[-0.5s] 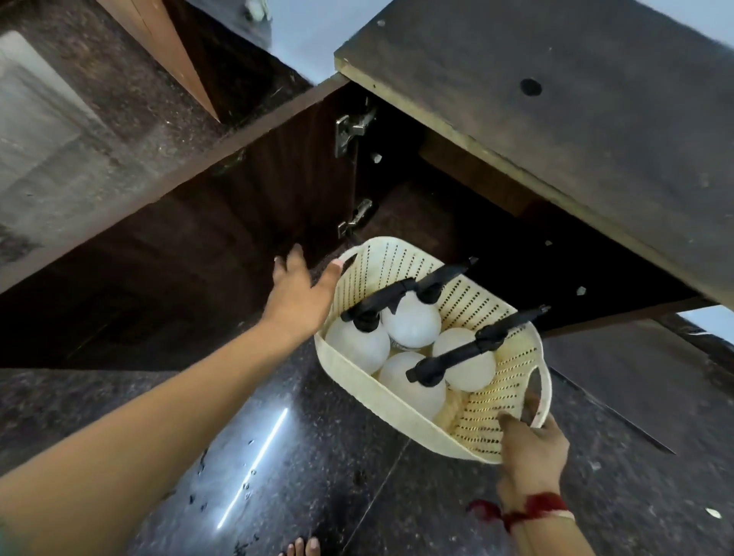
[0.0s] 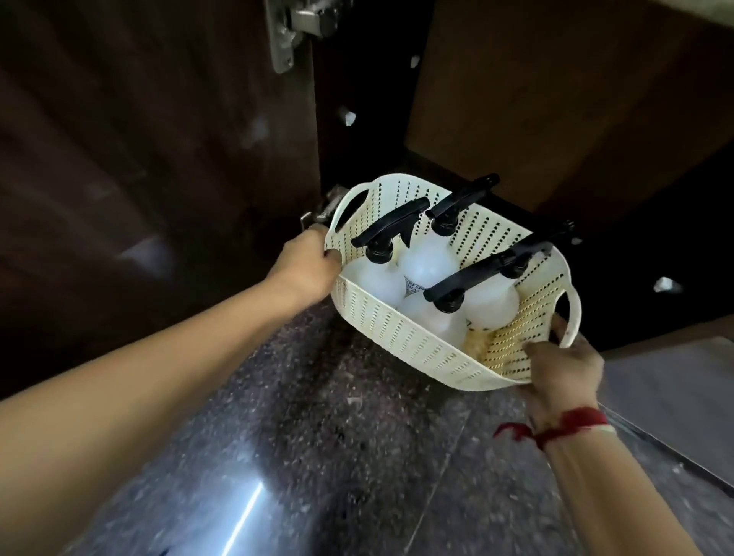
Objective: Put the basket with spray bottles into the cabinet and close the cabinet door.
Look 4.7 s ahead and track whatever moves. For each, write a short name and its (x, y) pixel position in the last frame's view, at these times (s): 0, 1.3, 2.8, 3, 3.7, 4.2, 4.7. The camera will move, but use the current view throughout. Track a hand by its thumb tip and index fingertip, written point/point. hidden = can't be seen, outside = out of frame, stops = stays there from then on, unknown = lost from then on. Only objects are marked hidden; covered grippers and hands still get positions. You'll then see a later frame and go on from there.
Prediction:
cream plastic basket with spray bottles: (450, 287) (488, 211) (489, 195) (489, 195) (489, 195) hidden hidden
dark brown cabinet door: (143, 189) (143, 189) (112, 274) (201, 240) (398, 220) (450, 205) (482, 190)
left hand: (330, 252)/(338, 243) (394, 185)/(380, 158) outside unknown
right hand: (520, 345)/(526, 312) (551, 234)/(555, 230) outside outside (718, 253)/(576, 161) outside/(727, 147) (728, 256)/outside

